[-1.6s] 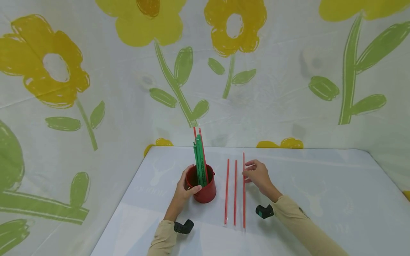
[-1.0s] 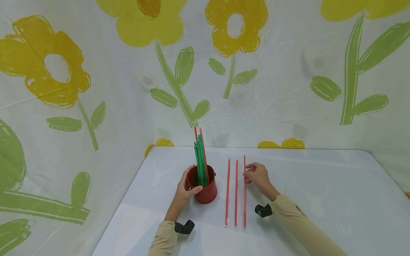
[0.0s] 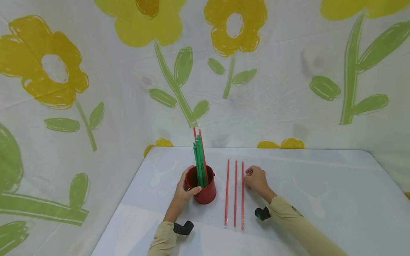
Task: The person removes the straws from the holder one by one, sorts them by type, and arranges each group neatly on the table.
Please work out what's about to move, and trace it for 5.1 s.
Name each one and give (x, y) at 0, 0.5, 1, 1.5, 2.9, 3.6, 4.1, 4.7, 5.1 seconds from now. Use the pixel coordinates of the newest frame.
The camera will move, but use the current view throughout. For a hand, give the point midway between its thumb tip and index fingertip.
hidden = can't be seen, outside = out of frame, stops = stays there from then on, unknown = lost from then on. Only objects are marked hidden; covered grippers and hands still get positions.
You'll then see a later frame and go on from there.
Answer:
right hand: (245, 177) (245, 171) (242, 161) (232, 155) (209, 150) (201, 150) (200, 152) (203, 151) (205, 150)

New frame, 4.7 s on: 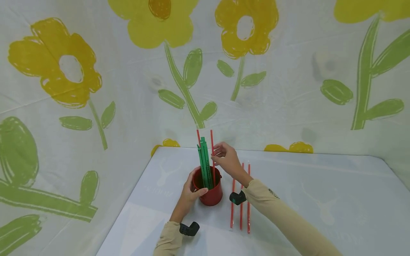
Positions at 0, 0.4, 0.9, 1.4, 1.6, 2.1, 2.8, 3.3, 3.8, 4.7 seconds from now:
red wrapped straw: (213, 162) (215, 161) (217, 156) (222, 153) (224, 151) (229, 147) (237, 143) (242, 144) (247, 148) (253, 157)
right hand: (211, 153) (213, 151) (216, 148) (222, 144) (224, 142) (230, 137) (240, 130) (246, 131) (251, 134) (255, 141)

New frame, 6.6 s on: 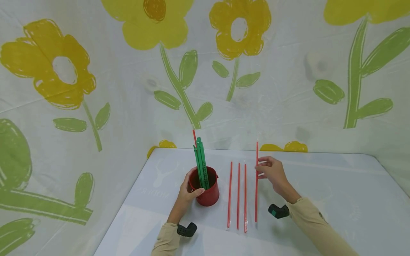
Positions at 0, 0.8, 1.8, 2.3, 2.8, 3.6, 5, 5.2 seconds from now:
red wrapped straw: (257, 182) (258, 190) (255, 197) (254, 198) (259, 199) (254, 201) stops
right hand: (256, 163) (257, 171) (254, 180) (254, 182) (256, 181) (247, 165) (221, 144) (217, 141)

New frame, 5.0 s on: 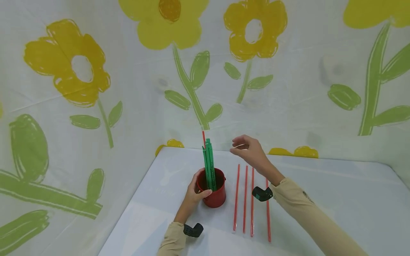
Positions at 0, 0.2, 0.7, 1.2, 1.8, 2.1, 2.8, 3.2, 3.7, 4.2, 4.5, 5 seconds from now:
red wrapped straw: (208, 161) (208, 161) (208, 161) (208, 161) (209, 162) (209, 162) (208, 156) (208, 154) (211, 147) (216, 144) (222, 145) (228, 147)
right hand: (230, 146) (227, 143) (217, 138) (209, 135) (202, 135) (202, 136) (203, 129) (205, 127) (213, 119) (221, 113) (229, 111) (238, 110)

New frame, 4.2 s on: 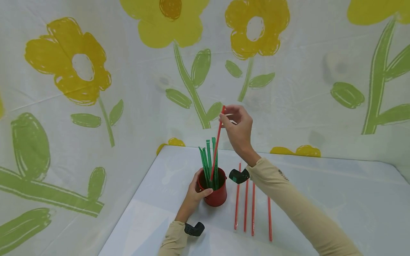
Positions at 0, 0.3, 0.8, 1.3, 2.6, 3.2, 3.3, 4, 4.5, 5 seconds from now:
red wrapped straw: (217, 143) (223, 144) (229, 146) (236, 151) (255, 165) (264, 173) (265, 175) (273, 181) (277, 188) (281, 196)
right hand: (222, 112) (230, 109) (240, 108) (247, 112) (263, 128) (271, 135) (271, 136) (277, 143) (279, 149) (281, 156)

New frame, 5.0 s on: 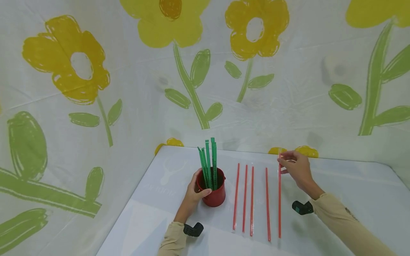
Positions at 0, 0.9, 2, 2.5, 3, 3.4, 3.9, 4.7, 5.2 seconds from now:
red wrapped straw: (280, 196) (282, 205) stops
right hand: (280, 156) (280, 168) (280, 175) (281, 174) (279, 171) (274, 168) (266, 164) (249, 163) (239, 159)

